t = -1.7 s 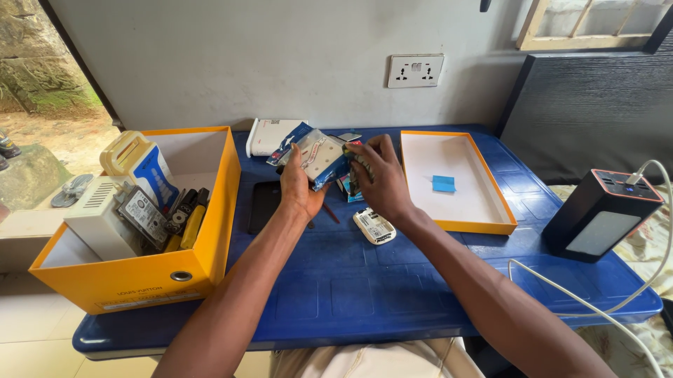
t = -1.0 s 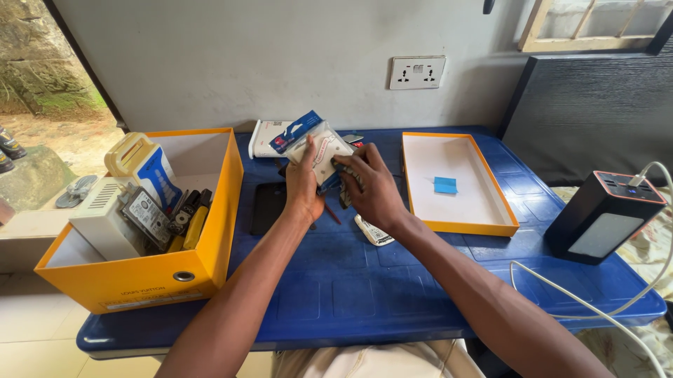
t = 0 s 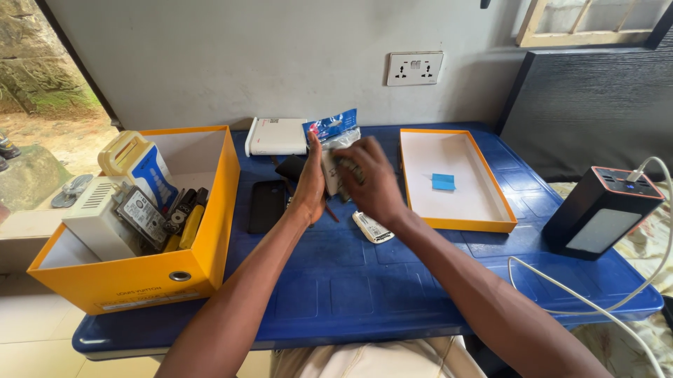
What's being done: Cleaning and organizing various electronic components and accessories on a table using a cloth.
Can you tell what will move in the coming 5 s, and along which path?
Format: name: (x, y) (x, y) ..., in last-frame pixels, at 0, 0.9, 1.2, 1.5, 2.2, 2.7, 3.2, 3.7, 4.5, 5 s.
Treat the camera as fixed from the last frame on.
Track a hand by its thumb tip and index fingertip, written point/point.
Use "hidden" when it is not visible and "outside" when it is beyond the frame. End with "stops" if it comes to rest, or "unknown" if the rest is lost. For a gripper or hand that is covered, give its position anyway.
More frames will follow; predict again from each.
white wall socket in blue plastic packet: (333, 153) (340, 159) (329, 149) (320, 150) (312, 157) (313, 154) (316, 151) (328, 161) (343, 165) (322, 157)
camouflage cloth: (349, 171) (360, 157) (336, 184) (332, 192) (338, 202) (327, 183) (335, 187) (357, 171) (365, 158) (359, 184)
left hand: (310, 138)/(338, 137) (314, 139)/(335, 141) (307, 130)/(340, 139) (301, 129)/(336, 143) (284, 132)/(311, 135) (294, 136)/(319, 140) (299, 136)/(323, 138) (303, 132)/(330, 139) (339, 145)/(348, 153) (308, 133)/(319, 143)
right hand: (341, 171)/(336, 152) (352, 161)/(349, 146) (331, 188)/(323, 168) (327, 195)/(316, 179) (334, 198)/(322, 184) (332, 195)/(322, 183) (334, 186)/(328, 169) (354, 164)/(348, 152) (365, 153)/(357, 139) (348, 164)/(354, 149)

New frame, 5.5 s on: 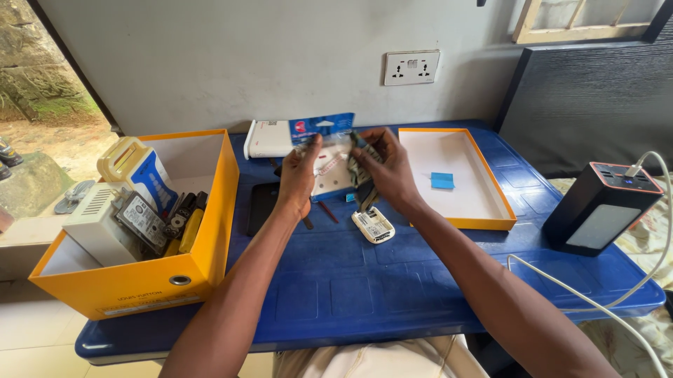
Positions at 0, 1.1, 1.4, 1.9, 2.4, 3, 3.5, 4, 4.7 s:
white wall socket in blue plastic packet: (329, 161) (335, 165) (302, 165) (320, 181) (302, 171) (320, 188) (318, 183) (320, 184) (346, 165)
camouflage cloth: (363, 163) (365, 174) (336, 206) (340, 179) (334, 197) (336, 179) (345, 176) (353, 178) (375, 152)
left hand: (320, 141)/(327, 147) (322, 146)/(331, 147) (291, 141)/(307, 147) (324, 156)/(337, 157) (302, 150)/(324, 150) (328, 165)/(343, 171) (316, 165)/(335, 160) (322, 160)/(343, 161) (344, 154)/(353, 155)
right hand: (355, 150)/(360, 139) (361, 142)/(364, 131) (324, 194)/(316, 178) (329, 175)/(327, 158) (321, 194)/(311, 181) (336, 175)/(325, 166) (340, 171)/(332, 161) (338, 170)/(336, 160) (376, 147)/(370, 135)

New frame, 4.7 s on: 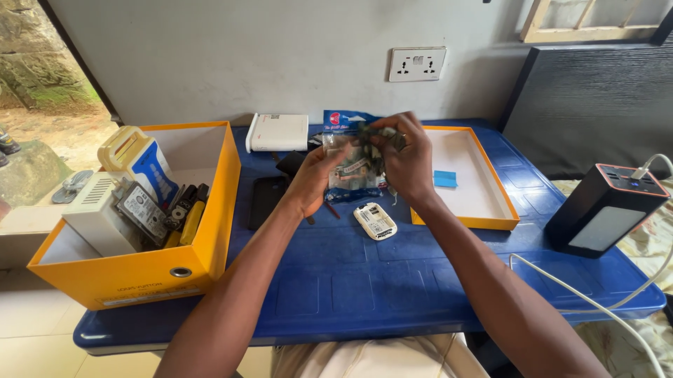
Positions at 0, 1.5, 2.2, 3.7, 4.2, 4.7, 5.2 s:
white wall socket in blue plastic packet: (351, 160) (329, 150) (318, 143) (333, 144) (354, 161) (350, 167) (354, 160)
camouflage cloth: (381, 147) (363, 159) (337, 180) (334, 191) (372, 144) (357, 159) (371, 160)
left hand: (349, 148)/(358, 149) (296, 130)/(321, 130) (281, 127)/(314, 124) (306, 133)/(337, 135) (332, 138)/(358, 146) (335, 140)/(357, 153) (339, 144)/(362, 150)
right hand: (382, 142)/(376, 129) (372, 161)/(361, 152) (345, 187)/(335, 182) (334, 187)/(325, 171) (377, 144)/(371, 133) (362, 156)/(352, 148) (363, 137)/(371, 125)

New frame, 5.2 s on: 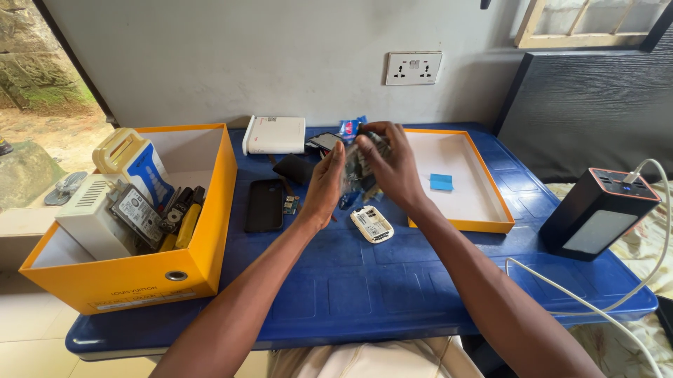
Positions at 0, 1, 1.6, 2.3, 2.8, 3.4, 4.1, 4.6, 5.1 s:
white wall socket in blue plastic packet: (351, 163) (361, 165) (340, 144) (331, 149) (326, 154) (341, 165) (307, 144) (320, 148) (325, 136)
camouflage cloth: (368, 163) (393, 135) (330, 170) (331, 172) (351, 158) (345, 163) (317, 189) (370, 161) (374, 182)
left hand: (336, 147)/(359, 153) (334, 140)/(359, 147) (314, 136)/(339, 143) (309, 138)/(333, 142) (294, 132)/(319, 135) (320, 138)/(338, 133) (280, 133)/(299, 134) (293, 129)/(308, 132) (314, 109)/(319, 124)
right hand: (360, 141)/(368, 128) (381, 130)/(387, 115) (332, 180)/(320, 164) (338, 177)/(327, 157) (353, 167)/(342, 156) (346, 167)/(335, 156) (327, 193)/(315, 178) (376, 154)/(365, 135) (348, 145)/(348, 143)

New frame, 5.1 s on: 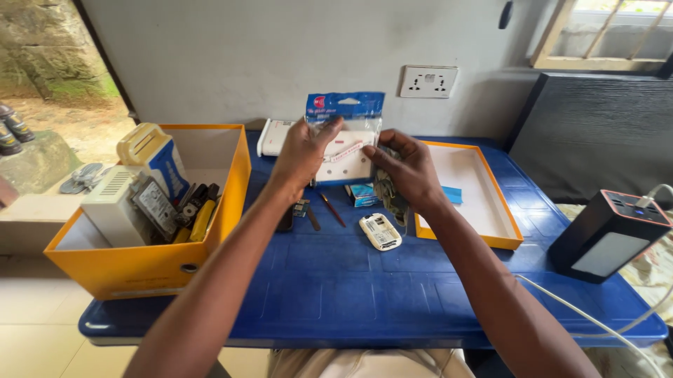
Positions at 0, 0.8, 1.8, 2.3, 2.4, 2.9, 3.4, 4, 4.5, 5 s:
white wall socket in blue plastic packet: (345, 142) (169, 142) (184, 131) (193, 142) (193, 144) (198, 150) (197, 157) (207, 154) stops
camouflage cloth: (389, 189) (247, 167) (232, 147) (245, 154) (245, 155) (244, 155) (253, 164) (298, 145) (387, 177) (397, 184)
left hand: (336, 116)/(339, 130) (141, 128)/(142, 127) (155, 109)/(150, 118) unknown
right hand: (366, 151)/(366, 150) (200, 147)/(203, 139) (200, 115)/(202, 113) (216, 126)/(220, 123) (214, 127)/(220, 123) (217, 123)/(216, 120) (222, 132)/(219, 131) (290, 128)/(281, 96) (387, 148)/(389, 134) (399, 157)/(395, 148)

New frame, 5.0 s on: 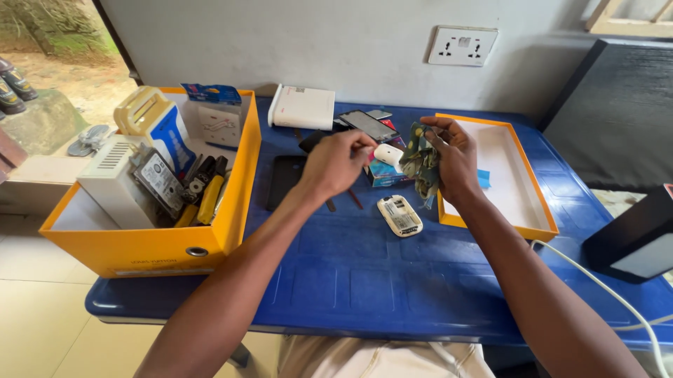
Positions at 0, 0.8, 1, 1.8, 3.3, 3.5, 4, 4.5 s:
camouflage cloth: (422, 163) (410, 174) (408, 176) (415, 159) (393, 164) (387, 182) stops
small white device with open back: (400, 215) (400, 215) (400, 215) (380, 175) (370, 166) (367, 155) (360, 149) (362, 150)
left hand: (372, 152)/(374, 149) (332, 178)/(316, 166) (356, 186)/(349, 170) (380, 162)/(378, 152) (363, 134)/(391, 130) (355, 132)/(384, 127) (346, 127)/(373, 119) (350, 131)/(374, 123)
right hand: (427, 132)/(423, 121) (407, 138)/(404, 137) (401, 145)/(400, 141) (411, 146)/(416, 127) (383, 163)/(382, 145) (374, 174)/(371, 158) (374, 182)/(369, 170) (372, 177)/(375, 162)

